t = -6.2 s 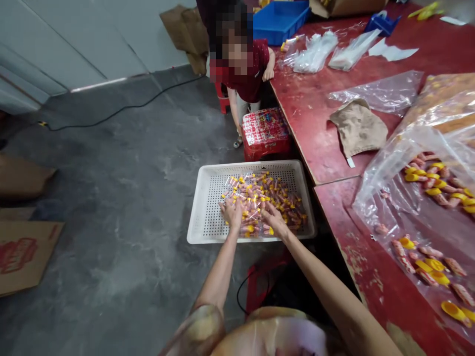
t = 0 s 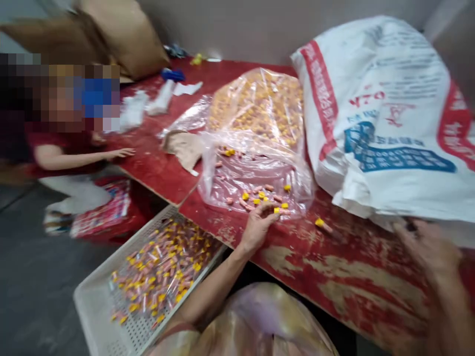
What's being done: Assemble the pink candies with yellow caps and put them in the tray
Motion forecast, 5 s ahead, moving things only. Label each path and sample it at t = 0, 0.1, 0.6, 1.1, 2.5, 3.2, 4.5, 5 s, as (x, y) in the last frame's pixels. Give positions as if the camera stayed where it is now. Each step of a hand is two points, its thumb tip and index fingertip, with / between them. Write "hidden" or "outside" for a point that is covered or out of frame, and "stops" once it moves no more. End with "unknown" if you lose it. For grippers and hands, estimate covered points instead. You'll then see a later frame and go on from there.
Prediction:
pink candy with yellow cap: (281, 211) (298, 221) (315, 246) (308, 235) (334, 209) stops
pink candy with yellow cap: hidden hidden hidden hidden (290, 211) (322, 240) hidden hidden
clear plastic tube: hidden (381, 247) (334, 255) (321, 246) (331, 231) (331, 231) hidden hidden
left hand: (284, 215)/(280, 207) (295, 223)/(291, 214) (312, 246)/(309, 239) (297, 221)/(302, 226) (292, 212)/(287, 205) (319, 241)/(324, 233) (270, 161)/(272, 160) (291, 198)/(294, 191)

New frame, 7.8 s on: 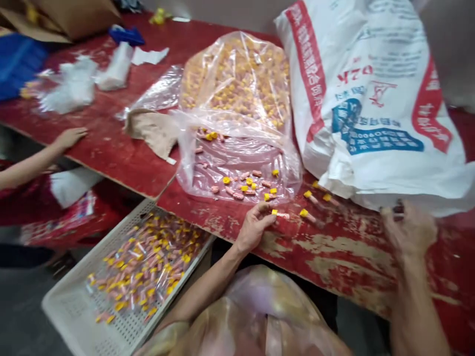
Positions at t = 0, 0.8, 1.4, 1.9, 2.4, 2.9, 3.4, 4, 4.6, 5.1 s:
pink candy with yellow cap: (280, 214) (308, 232) (305, 204) stops
pink candy with yellow cap: hidden hidden hidden hidden (271, 187) (310, 212) (303, 214) (309, 228) (300, 209) (300, 209)
clear plastic tube: hidden hidden hidden hidden hidden (330, 226) (343, 225) (317, 236) (307, 216) (307, 216)
left hand: (275, 214)/(273, 205) (308, 235)/(315, 230) (229, 146)/(231, 143) (228, 131)/(225, 133) (274, 187)/(269, 179) (321, 215)/(319, 207) (312, 218)/(304, 211) (312, 231)/(320, 227) (211, 141)/(215, 140) unknown
right hand: (376, 213)/(382, 206) (307, 237)/(304, 224) (313, 220)/(315, 205) unknown

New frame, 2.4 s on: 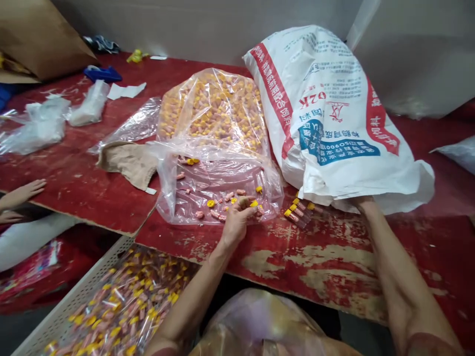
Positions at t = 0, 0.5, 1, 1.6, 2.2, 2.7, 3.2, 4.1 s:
pink candy with yellow cap: (257, 206) (298, 225) (291, 228) (299, 242) (287, 223) stops
pink candy with yellow cap: hidden hidden hidden hidden hidden hidden (210, 175) (295, 240)
clear plastic tube: hidden (318, 236) (329, 234) (308, 249) (295, 229) (295, 229) (295, 229) hidden
left hand: (257, 207)/(252, 199) (304, 229)/(303, 220) (296, 233)/(289, 226) (298, 246)/(306, 241) (193, 168)/(197, 166) unknown

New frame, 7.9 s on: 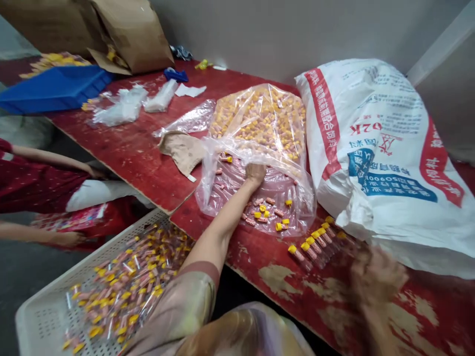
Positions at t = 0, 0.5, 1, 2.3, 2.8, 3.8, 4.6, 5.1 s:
pink candy with yellow cap: hidden (255, 176) (289, 222) (300, 256) hidden hidden hidden hidden
bunch of yellow-capped candy tubes: (318, 244) (318, 244) (318, 244) (318, 244) (325, 239) (319, 253) (163, 284) (136, 298)
left hand: (265, 163)/(265, 164) (260, 175)/(257, 173) (286, 226)/(286, 219) (298, 257)/(298, 247) (310, 260)/(319, 252) (303, 276)/(297, 271) (171, 277)/(175, 274) (147, 273)/(145, 277)

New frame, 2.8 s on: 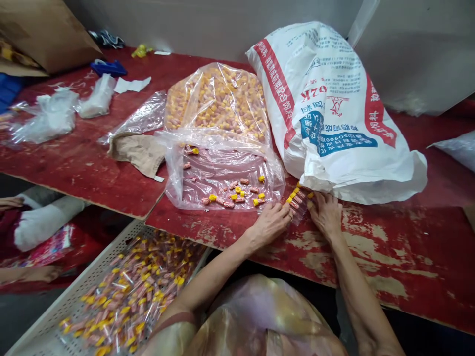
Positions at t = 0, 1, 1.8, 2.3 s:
bunch of yellow-capped candy tubes: (295, 203) (289, 215) (148, 285) (123, 306)
left hand: (286, 223)/(292, 215) (278, 237)/(273, 235) (157, 278)/(162, 274) (135, 285)/(135, 289)
right hand: (309, 201)/(313, 192) (296, 213)/(298, 198) (153, 299)/(156, 273) (144, 286)/(146, 284)

